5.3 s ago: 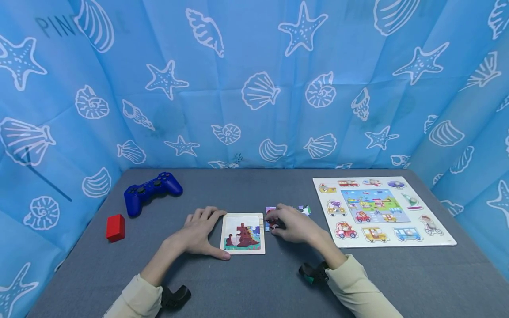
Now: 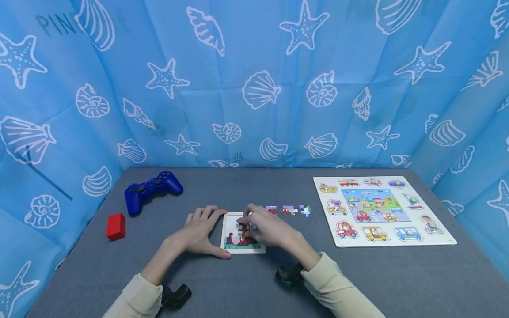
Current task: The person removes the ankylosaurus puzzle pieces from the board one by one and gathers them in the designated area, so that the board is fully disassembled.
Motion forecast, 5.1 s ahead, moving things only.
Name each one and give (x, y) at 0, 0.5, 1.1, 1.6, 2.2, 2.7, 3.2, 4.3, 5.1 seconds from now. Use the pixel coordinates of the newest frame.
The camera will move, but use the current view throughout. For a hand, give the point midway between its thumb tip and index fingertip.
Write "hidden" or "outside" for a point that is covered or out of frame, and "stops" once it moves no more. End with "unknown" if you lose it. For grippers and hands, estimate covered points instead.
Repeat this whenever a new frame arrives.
dark red-brown puzzle piece: (246, 227) (253, 226) (276, 224) (286, 225) (290, 225) stops
right hand: (245, 231) (255, 227) (278, 226) (288, 227) (289, 229) (290, 228) (281, 224) (252, 234) (257, 233)

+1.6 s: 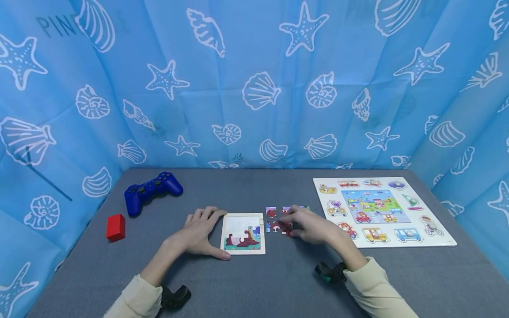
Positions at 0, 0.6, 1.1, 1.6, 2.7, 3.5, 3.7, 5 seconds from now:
right hand: (288, 228) (289, 230) (290, 229) (281, 225) (252, 235) (257, 234) (257, 233) (259, 229)

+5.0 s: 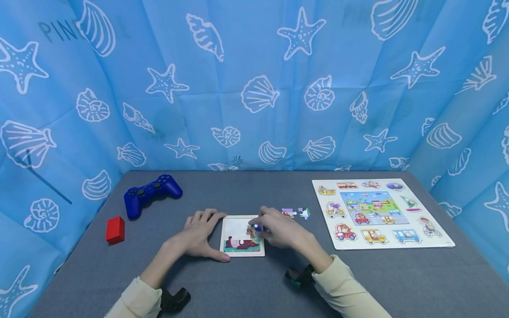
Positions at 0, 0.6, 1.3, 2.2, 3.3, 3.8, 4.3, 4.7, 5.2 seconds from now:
blue puzzle piece with orange-brown patch: (254, 230) (283, 227) (306, 227) (307, 229) hidden (308, 228) stops
right hand: (258, 231) (284, 228) (307, 229) (308, 230) (263, 229) (238, 238) (232, 246) stops

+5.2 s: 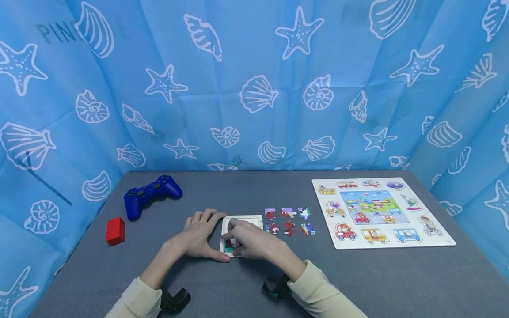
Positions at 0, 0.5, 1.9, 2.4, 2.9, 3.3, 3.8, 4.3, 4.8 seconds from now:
green corner puzzle piece with brown and pink patch: (229, 245) (229, 245) (238, 243) (270, 243) (272, 246) stops
right hand: (231, 247) (231, 247) (242, 242) (272, 243) (275, 246) (275, 248) (256, 253) (241, 242) (234, 247)

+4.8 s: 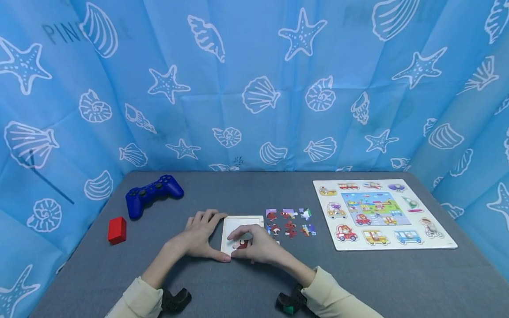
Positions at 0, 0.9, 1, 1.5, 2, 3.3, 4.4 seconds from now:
brown puzzle piece with green edge: (243, 246) (243, 245) (243, 245) (243, 245) (243, 244) (291, 243) (295, 245)
right hand: (235, 247) (236, 248) (236, 248) (237, 251) (237, 249) (285, 245) (290, 248)

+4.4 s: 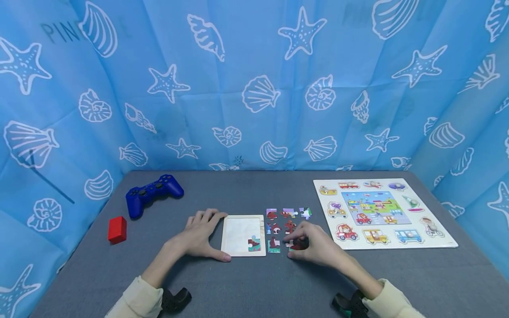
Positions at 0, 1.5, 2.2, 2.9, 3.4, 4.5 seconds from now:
right hand: (290, 248) (287, 243) (260, 244) (254, 248) (254, 247) (257, 242)

